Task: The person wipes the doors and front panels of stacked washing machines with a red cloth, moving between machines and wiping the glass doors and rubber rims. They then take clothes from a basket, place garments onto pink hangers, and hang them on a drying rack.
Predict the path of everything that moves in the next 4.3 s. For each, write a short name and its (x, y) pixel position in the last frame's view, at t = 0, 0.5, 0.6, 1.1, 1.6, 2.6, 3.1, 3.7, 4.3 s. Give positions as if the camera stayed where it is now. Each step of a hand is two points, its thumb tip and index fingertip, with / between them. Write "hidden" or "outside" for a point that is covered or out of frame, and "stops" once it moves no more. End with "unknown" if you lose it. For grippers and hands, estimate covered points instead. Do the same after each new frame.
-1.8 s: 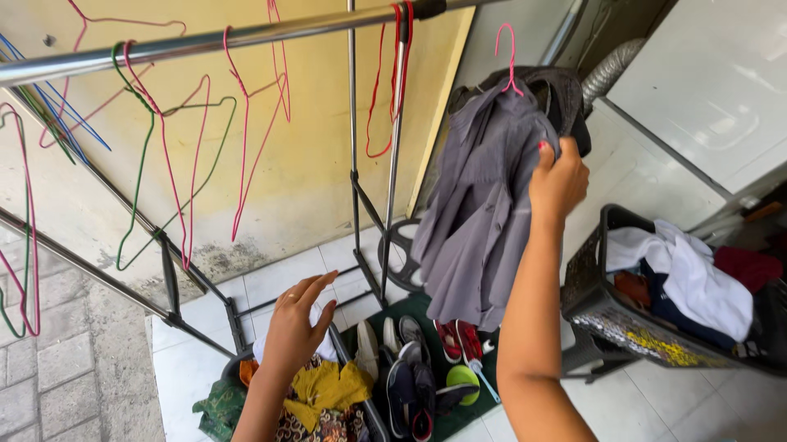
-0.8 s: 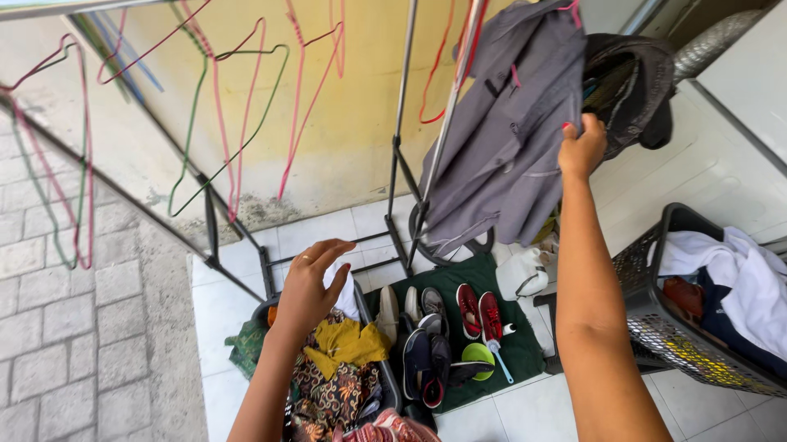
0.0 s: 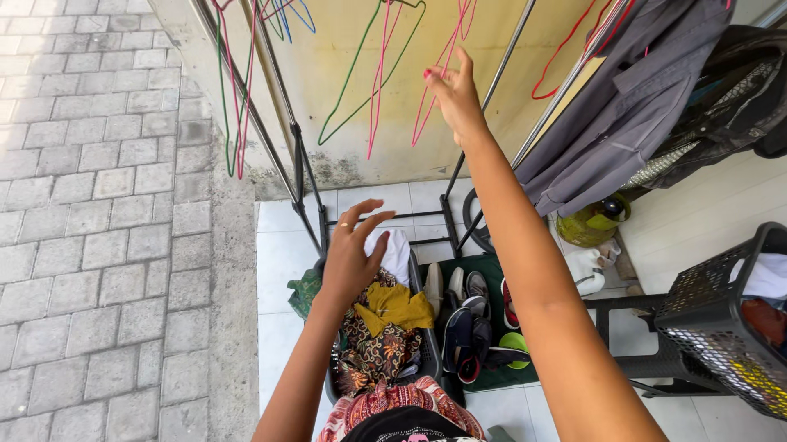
pink wire hanger: (444, 68) (476, 172) (460, 224) (437, 397) (434, 386) (470, 355) (506, 322) (471, 307) (549, 201)
brown batik patterned shirt: (375, 347) (375, 347) (375, 347) (375, 347) (373, 347) (461, 281) (441, 276) (375, 275) (439, 279)
left hand: (384, 236)/(389, 216) (363, 266)/(370, 249) (371, 285)/(378, 270) (380, 391)/(381, 388) (398, 371)/(397, 361) (441, 280)/(428, 278) (400, 333)/(395, 301) (414, 222)/(423, 219) (435, 279)/(423, 216)
right hand: (431, 70)/(454, 44) (482, 180)/(493, 158) (456, 256)/(468, 234) (469, 399)/(462, 401) (456, 398)/(454, 397) (462, 322)/(457, 305) (518, 273)/(509, 257) (432, 318)/(442, 289) (525, 212)/(519, 214)

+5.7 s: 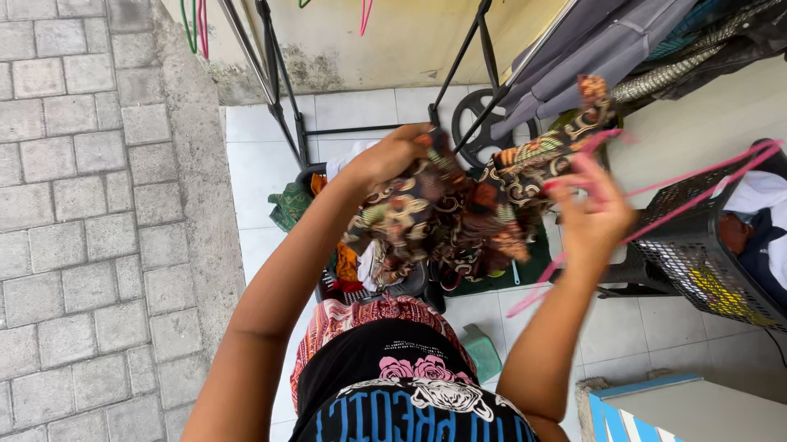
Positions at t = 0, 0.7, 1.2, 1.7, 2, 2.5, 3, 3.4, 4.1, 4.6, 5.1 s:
pink wire hanger: (639, 209) (566, 131) (565, 153) (572, 130) (485, 147) (486, 158) (516, 166) (511, 218) (466, 155) (439, 153) (598, 134)
brown batik patterned shirt: (461, 203) (409, 140) (419, 209) (444, 175) (423, 178) (441, 193) (475, 229) (456, 235) (422, 184) (445, 210) (520, 211)
left hand: (427, 148)/(439, 136) (497, 211)/(510, 105) (459, 125)/(439, 97) (487, 113)/(505, 70) (364, 84)/(375, 58) (409, 83)/(414, 72) (497, 153)/(511, 109) (466, 181)/(459, 164) (408, 129)/(389, 127) (380, 106)/(360, 110) (374, 126)/(371, 122)
right hand: (553, 187)/(577, 159) (512, 185)/(526, 152) (655, 177)/(635, 179) (623, 162)/(592, 167) (545, 159)/(533, 168) (503, 163)/(502, 164) (523, 167)/(528, 168) (540, 195)/(536, 179) (529, 205)/(538, 179) (566, 215)/(564, 207) (736, 226)/(747, 214)

